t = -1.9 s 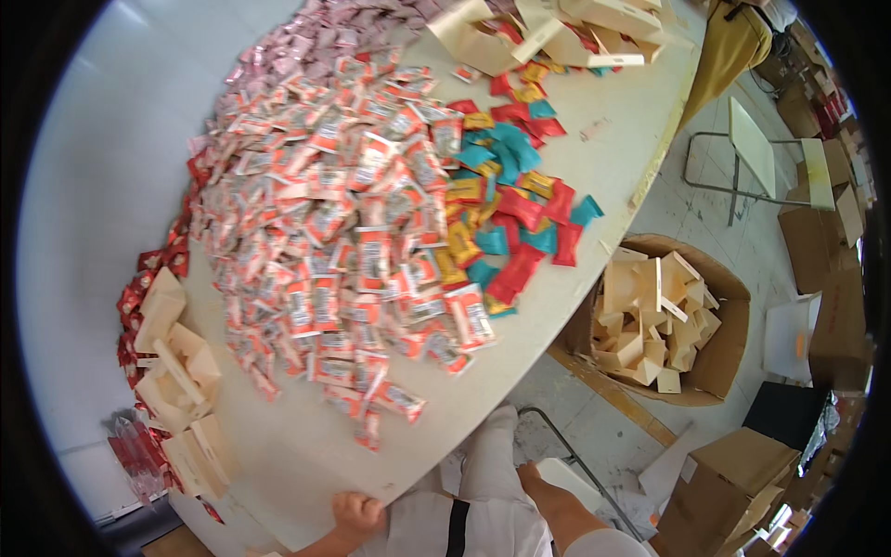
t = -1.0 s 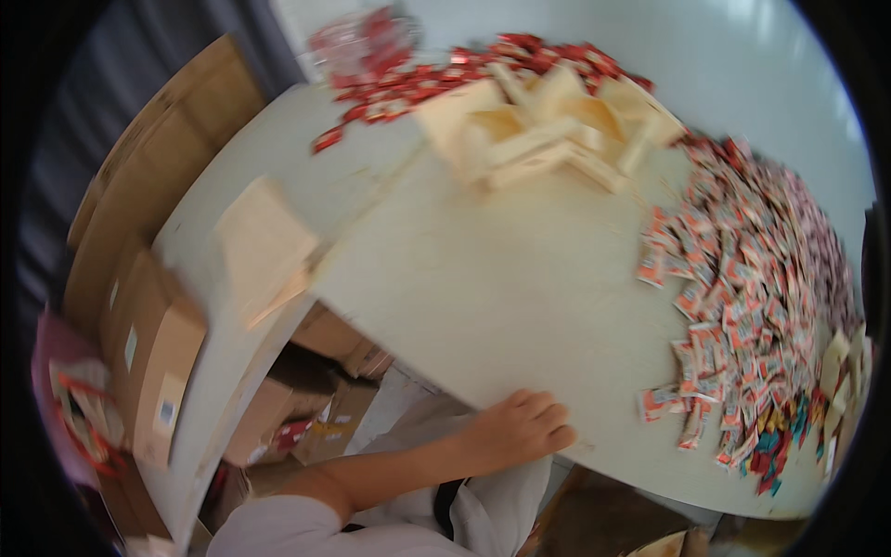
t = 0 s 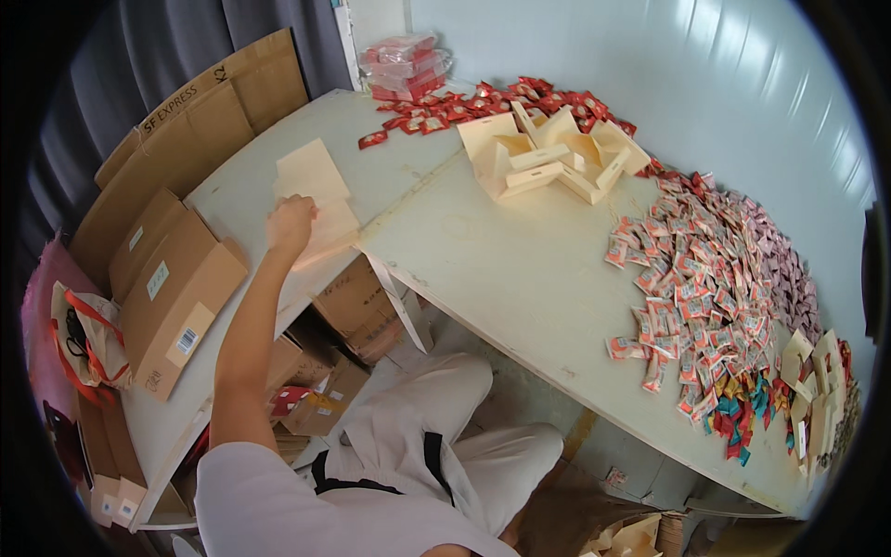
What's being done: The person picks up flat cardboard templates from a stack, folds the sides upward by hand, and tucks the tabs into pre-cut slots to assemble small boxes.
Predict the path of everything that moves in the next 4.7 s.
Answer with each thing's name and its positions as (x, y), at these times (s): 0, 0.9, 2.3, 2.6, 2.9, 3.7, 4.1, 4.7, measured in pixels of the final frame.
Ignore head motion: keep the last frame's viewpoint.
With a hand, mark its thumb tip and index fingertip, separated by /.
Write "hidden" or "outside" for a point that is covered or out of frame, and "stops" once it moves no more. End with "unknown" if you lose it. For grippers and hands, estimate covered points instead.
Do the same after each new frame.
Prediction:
cream cardboard box template: (310, 184) (319, 183) (600, 462) (586, 429) (583, 417) (580, 391) (566, 406) (502, 456)
left hand: (318, 215)/(317, 214) (310, 211)/(305, 197) (527, 475)/(547, 444) (503, 468)/(512, 469) (512, 468)/(524, 466) (516, 463)/(531, 452) (527, 471)/(539, 460) (463, 395)/(466, 392)
right hand: (515, 515)/(516, 513) (542, 517)/(541, 515) (539, 511)/(544, 522) (538, 492)/(579, 494) (525, 486)/(561, 479) (529, 476)/(540, 467) (545, 474)/(531, 464) (561, 501)/(535, 506)

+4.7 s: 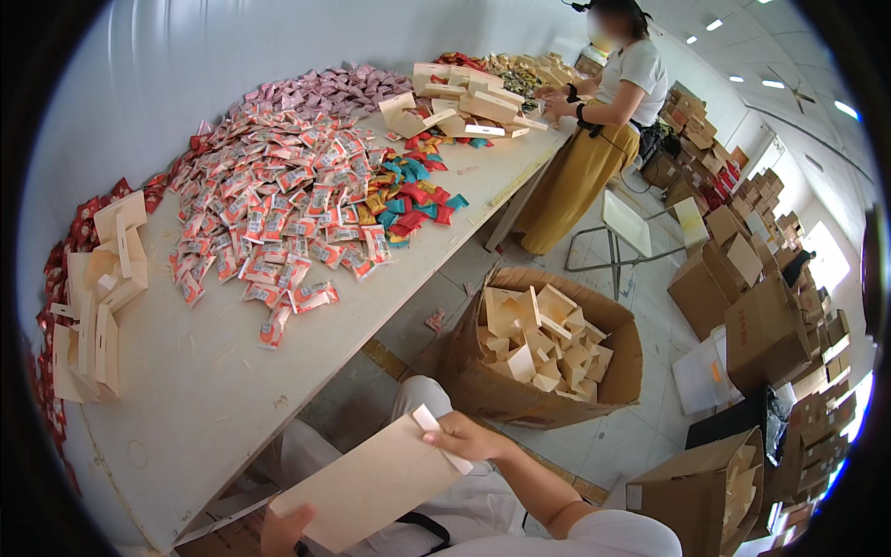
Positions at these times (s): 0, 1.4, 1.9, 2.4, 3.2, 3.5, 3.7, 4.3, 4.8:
cream cardboard box template: (373, 482) (333, 389) (325, 403) (327, 406) (378, 460) (406, 461) (399, 455) (411, 462) (385, 435)
left hand: (309, 502)/(308, 494) (376, 459)/(377, 455) (381, 463)/(375, 449) (387, 466)/(380, 451) (391, 484)/(383, 457) (385, 479)/(384, 462) (381, 469)/(378, 448) (382, 468)/(379, 431) (381, 455)/(377, 460)
right hand: (430, 431)/(436, 450) (412, 445)/(403, 417) (407, 453)/(394, 439) (415, 432)/(411, 392) (400, 461)/(389, 417) (429, 440)/(404, 425) (421, 437)/(392, 418) (400, 432)/(394, 419) (378, 455)/(372, 426)

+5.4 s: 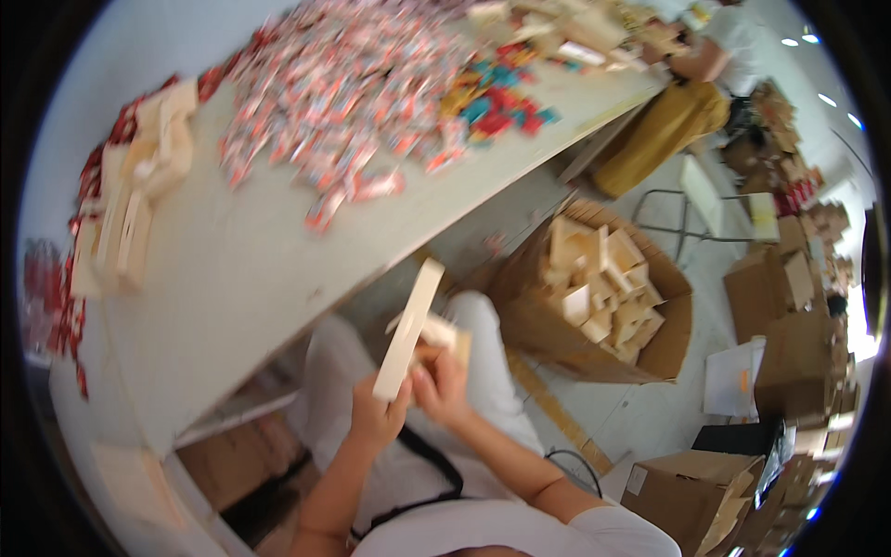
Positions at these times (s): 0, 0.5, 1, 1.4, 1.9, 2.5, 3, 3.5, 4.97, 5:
cream cardboard box template: (422, 338) (388, 349) (393, 401) (387, 415) (385, 403) (378, 405) (380, 399) (376, 389) (382, 400) (381, 399)
left hand: (409, 376)/(405, 373) (357, 358)/(359, 354) (366, 419)/(351, 348) (348, 409)/(361, 349) (337, 414)/(358, 362) (343, 416)/(335, 378) (368, 426)/(346, 377) (366, 420)/(335, 375) (368, 421)/(346, 394) (366, 421)/(343, 394)
right hand: (412, 370)/(418, 352) (394, 371)/(413, 375) (401, 446)/(412, 431) (384, 473)/(374, 425) (374, 458)/(362, 434) (443, 425)/(464, 356) (407, 404)/(415, 363) (402, 399)/(413, 386) (413, 404)/(411, 399) (414, 405)/(412, 401)

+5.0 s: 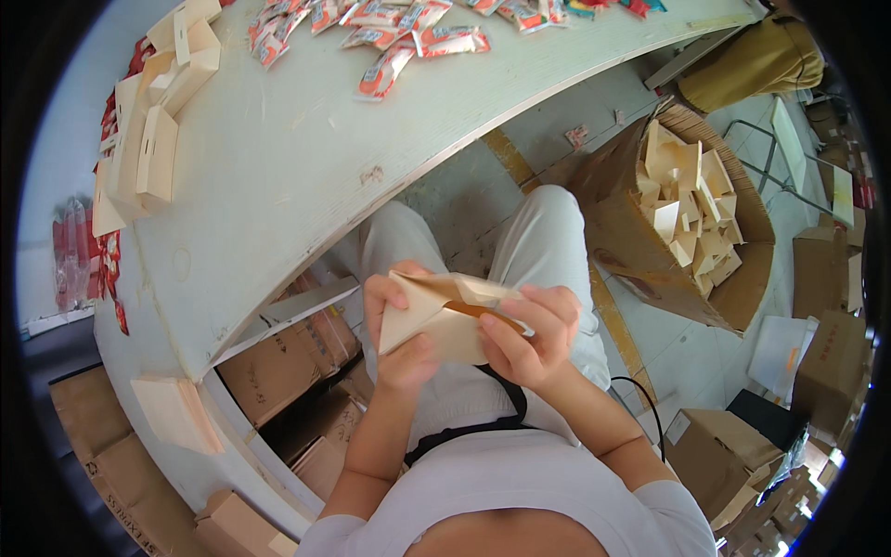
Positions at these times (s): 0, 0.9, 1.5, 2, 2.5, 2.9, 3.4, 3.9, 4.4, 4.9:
cream cardboard box template: (448, 316) (493, 301) (464, 320) (159, 45) (172, 118) (172, 118) (172, 118) (172, 118) (205, 84) (231, 63)
cream cardboard box template: (174, 414) (174, 414) (174, 414) (174, 414) (174, 414) (167, 405) (116, 411) (557, 207) (556, 227) (573, 215)
left hand: (426, 342)/(400, 304) (435, 301)/(426, 269) (419, 297)/(438, 291) (217, 134)/(148, 131) (217, 414)/(180, 417) (213, 427)/(176, 417) (166, 468)/(146, 456) (348, 342)/(366, 297) (198, 126)/(192, 91) (215, 122)/(215, 95)
right hand: (488, 320)/(488, 318) (537, 297)/(540, 282) (530, 285)/(516, 274) (530, 301)/(528, 255) (502, 312)/(496, 284) (479, 335)/(470, 315) (450, 358)/(434, 333) (567, 309)/(561, 267) (566, 315)/(561, 279) (561, 302)/(557, 272)

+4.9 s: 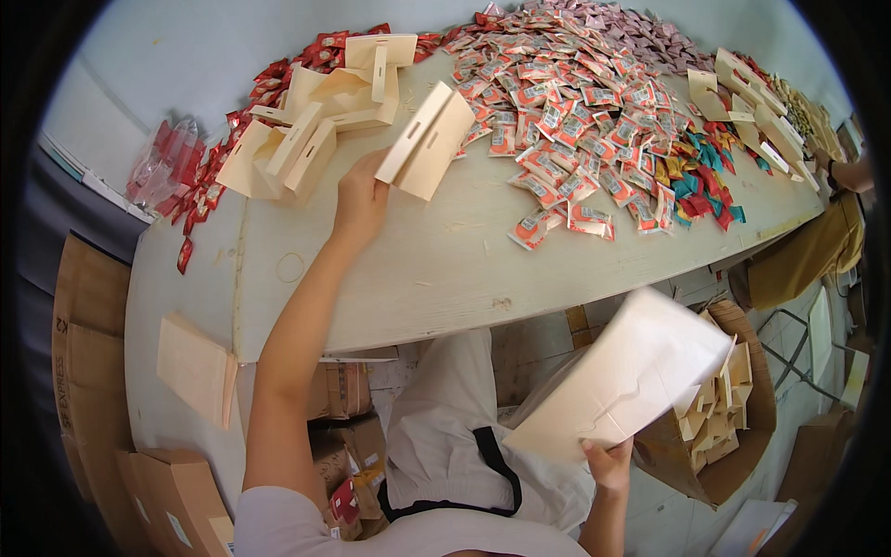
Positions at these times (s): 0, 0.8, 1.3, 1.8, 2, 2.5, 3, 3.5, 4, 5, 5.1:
cream cardboard box template: (426, 141) (474, 199) (480, 213) (445, 205) (425, 183) (392, 130) (383, 139) stops
cream cardboard box template: (620, 379) (447, 308) (442, 319) (438, 324) (420, 301) (425, 434) (527, 372) (507, 356) (513, 349) (524, 329) (523, 324)
left hand: (383, 175)/(393, 152) (424, 223)/(433, 191) (416, 224)/(435, 194) (400, 205)/(396, 204) (388, 198)/(381, 203) (380, 161)/(357, 148) (375, 339)/(379, 293) (505, 403)/(503, 380) (502, 375)/(506, 353) (541, 416)/(546, 396) (541, 412)/(543, 393)
right hand: (584, 438)/(590, 416) (513, 284)/(497, 270) (507, 287)/(490, 275) (498, 283)/(480, 277) (481, 251)/(466, 244) (529, 390)/(511, 383) (596, 411)/(593, 401) (577, 422)/(585, 390) (567, 446)/(585, 424) (565, 410)/(592, 372) (566, 412)/(594, 372)

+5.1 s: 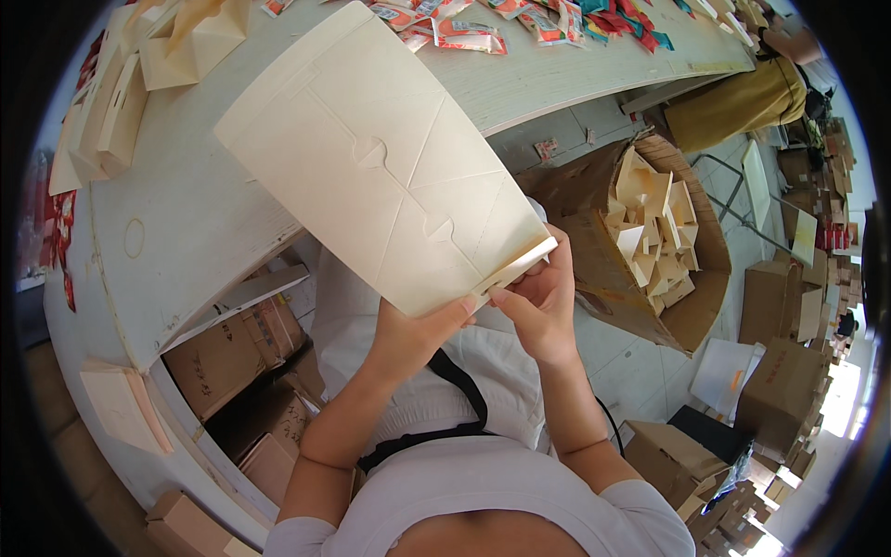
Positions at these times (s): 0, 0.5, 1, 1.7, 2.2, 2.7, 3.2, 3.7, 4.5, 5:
cream cardboard box template: (400, 185) (409, 185) (403, 183) (392, 182) (400, 188) (421, 260) (483, 301) (496, 139) (416, 166) (405, 167)
left hand: (467, 297)/(463, 271) (467, 293)/(468, 268) (462, 290)/(468, 264) (464, 286)/(462, 259) (476, 298)/(473, 277) (496, 335)/(493, 324) (329, 312)/(374, 264) (373, 245)/(388, 245) (454, 293)/(447, 255) (449, 289)/(441, 247)
right hand: (500, 290)/(522, 230) (497, 288)/(502, 254) (493, 295)/(501, 270) (495, 290)/(501, 273) (523, 257)/(503, 257) (537, 247)/(507, 257) (599, 226)/(576, 251) (615, 255)/(664, 205) (499, 255)/(569, 181) (490, 273)/(518, 211)

